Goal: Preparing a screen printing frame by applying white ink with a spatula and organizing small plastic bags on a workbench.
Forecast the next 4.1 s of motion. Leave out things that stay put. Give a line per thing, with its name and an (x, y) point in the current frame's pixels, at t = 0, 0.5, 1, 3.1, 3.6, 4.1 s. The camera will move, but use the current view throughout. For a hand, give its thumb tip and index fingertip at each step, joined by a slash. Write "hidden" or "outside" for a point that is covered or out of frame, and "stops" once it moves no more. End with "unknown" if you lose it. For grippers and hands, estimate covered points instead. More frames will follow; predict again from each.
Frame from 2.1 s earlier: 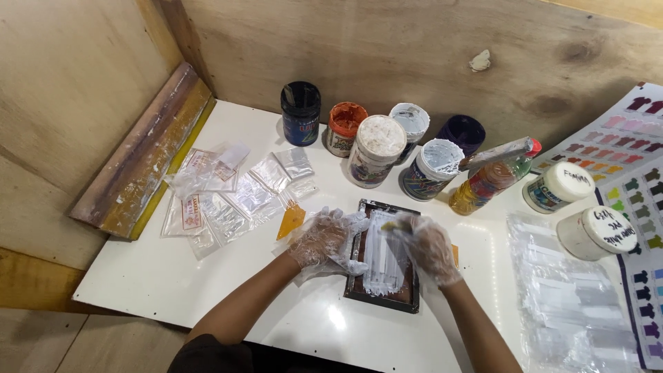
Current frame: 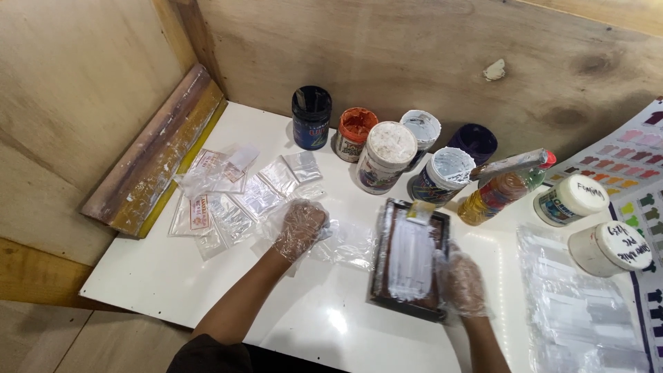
small dark screen printing frame: (410, 259) (445, 262) (372, 255) (362, 257) stops
small yellow squeegee: (420, 212) (453, 214) (381, 207) (364, 237) (357, 284) (374, 214)
left hand: (329, 235)/(321, 228) (301, 201)/(308, 201) (329, 213)/(323, 203) (321, 221)/(340, 227) (339, 261)/(347, 218) (338, 261)/(348, 219)
right hand: (438, 250)/(442, 251) (473, 254)/(479, 250) (390, 246)/(403, 243) (382, 260)/(385, 253) (378, 288)/(365, 285) (380, 212)/(375, 216)

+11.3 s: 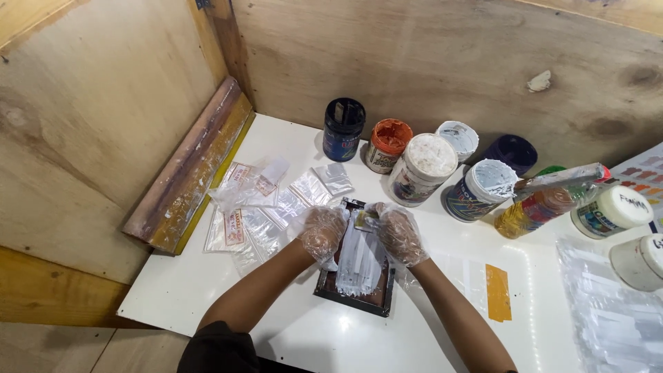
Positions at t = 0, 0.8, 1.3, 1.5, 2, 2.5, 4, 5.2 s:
small dark screen printing frame: (357, 259) (355, 257) (350, 255) (348, 255) (349, 246) (313, 232) stops
small yellow squeegee: (366, 221) (362, 217) (362, 217) (360, 216) (360, 204) (325, 194) (324, 206) (324, 206)
long clear plastic bag with white print: (443, 276) (443, 276) (428, 274) (427, 272) (418, 268) (414, 260) (441, 264) (628, 350)
left hand: (339, 224)/(335, 231) (340, 215)/(331, 222) (329, 208)/(331, 203) (330, 212)/(332, 204) (331, 202)/(329, 197) (295, 193)/(293, 180) (367, 226)/(371, 232) (580, 268)/(563, 271)
right hand: (363, 218)/(364, 211) (474, 248)/(478, 238) (475, 273)/(482, 274) (476, 269)/(480, 272) (477, 264)/(473, 272) (499, 269)/(496, 273) (511, 276)/(515, 276) outside

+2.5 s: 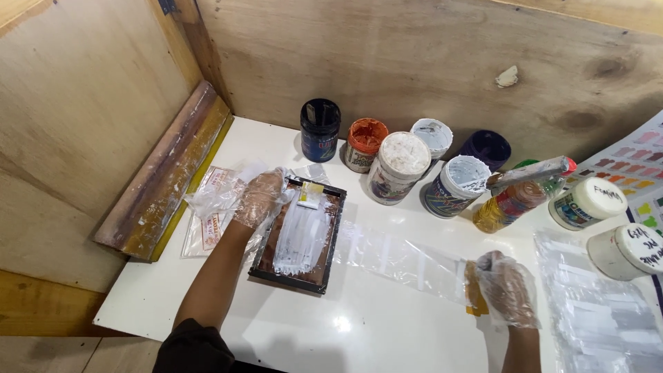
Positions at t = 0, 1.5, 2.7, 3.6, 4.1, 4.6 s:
long clear plastic bag with white print: (394, 259) (423, 261) (607, 339) (603, 330) (604, 317) (604, 317)
left hand: (281, 196)/(279, 183) (353, 226)/(357, 232) (562, 260)/(547, 264) (581, 227)/(566, 228) (621, 266)/(620, 262) (546, 235)/(550, 223)
right hand: (483, 264)/(481, 269) (496, 270)/(500, 270) outside outside (640, 354)/outside (459, 244)/(467, 237)

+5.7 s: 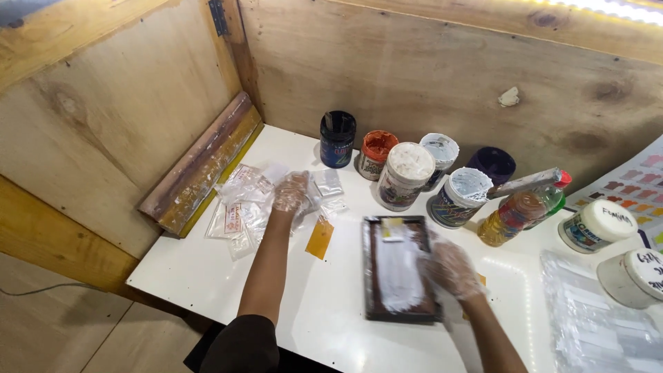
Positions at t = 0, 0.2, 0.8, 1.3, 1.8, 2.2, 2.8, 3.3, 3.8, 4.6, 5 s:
small dark screen printing frame: (401, 269) (445, 285) (489, 306) (498, 307) stops
small yellow squeegee: (393, 229) (432, 244) (477, 262) (486, 256) stops
long clear plastic bag: hidden hidden (302, 210) (287, 206) (363, 240) (379, 259) (392, 238) (397, 241) stops
crinkled clear plastic bag: hidden hidden hidden (279, 210) (352, 246) (356, 264) (256, 204) (247, 198) (271, 196) (263, 182) (278, 162)
left hand: (313, 186)/(313, 177) (317, 203)/(315, 179) (329, 205)/(327, 204) (311, 180)/(308, 176) (395, 231)/(394, 220) (399, 243)/(399, 229) (227, 164)/(223, 165) (248, 137)/(231, 143) (270, 154)/(262, 138) (264, 157)/(240, 143) (302, 159)/(289, 147)
right hand: (424, 264)/(431, 243) (464, 268)/(470, 260) (510, 294)/(515, 264) (508, 288)/(535, 275) (428, 264)/(439, 255) (419, 263)/(421, 264) (459, 253)/(464, 256) (460, 253)/(460, 262) (459, 254)/(463, 263) (458, 255)/(462, 262) (460, 259)/(467, 262)

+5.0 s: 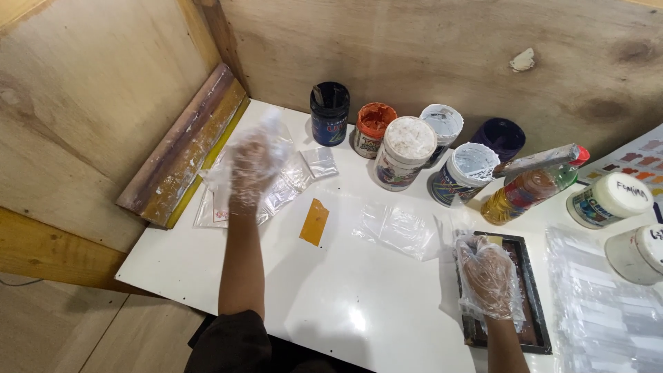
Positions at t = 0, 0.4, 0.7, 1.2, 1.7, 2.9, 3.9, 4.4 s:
small dark screen printing frame: (503, 292) (503, 292) (503, 292) (499, 292) (530, 280) (529, 278) (455, 258) (455, 260)
small yellow squeegee: (494, 241) (494, 241) (494, 241) (494, 241) (540, 235) (541, 235) (456, 221) (454, 222)
long clear plastic bag: (397, 228) (406, 234) (405, 235) (398, 237) (393, 244) (392, 240) (367, 231) (367, 231)
crinkled clear plastic bag: (267, 145) (278, 153) stops
left hand: (291, 143)/(275, 130) (371, 213)/(381, 210) (356, 253)/(381, 218) (337, 247)/(365, 236) (313, 246)/(334, 233) (420, 300)/(435, 274) (427, 280)/(433, 230) (427, 282)/(435, 232)
right hand: (464, 242)/(471, 244) (484, 245)/(479, 246) (546, 271)/(548, 260) (527, 275)/(530, 278) (558, 274)/(565, 277) (561, 267)/(569, 265) (477, 247)/(485, 243) (476, 250)/(483, 247)

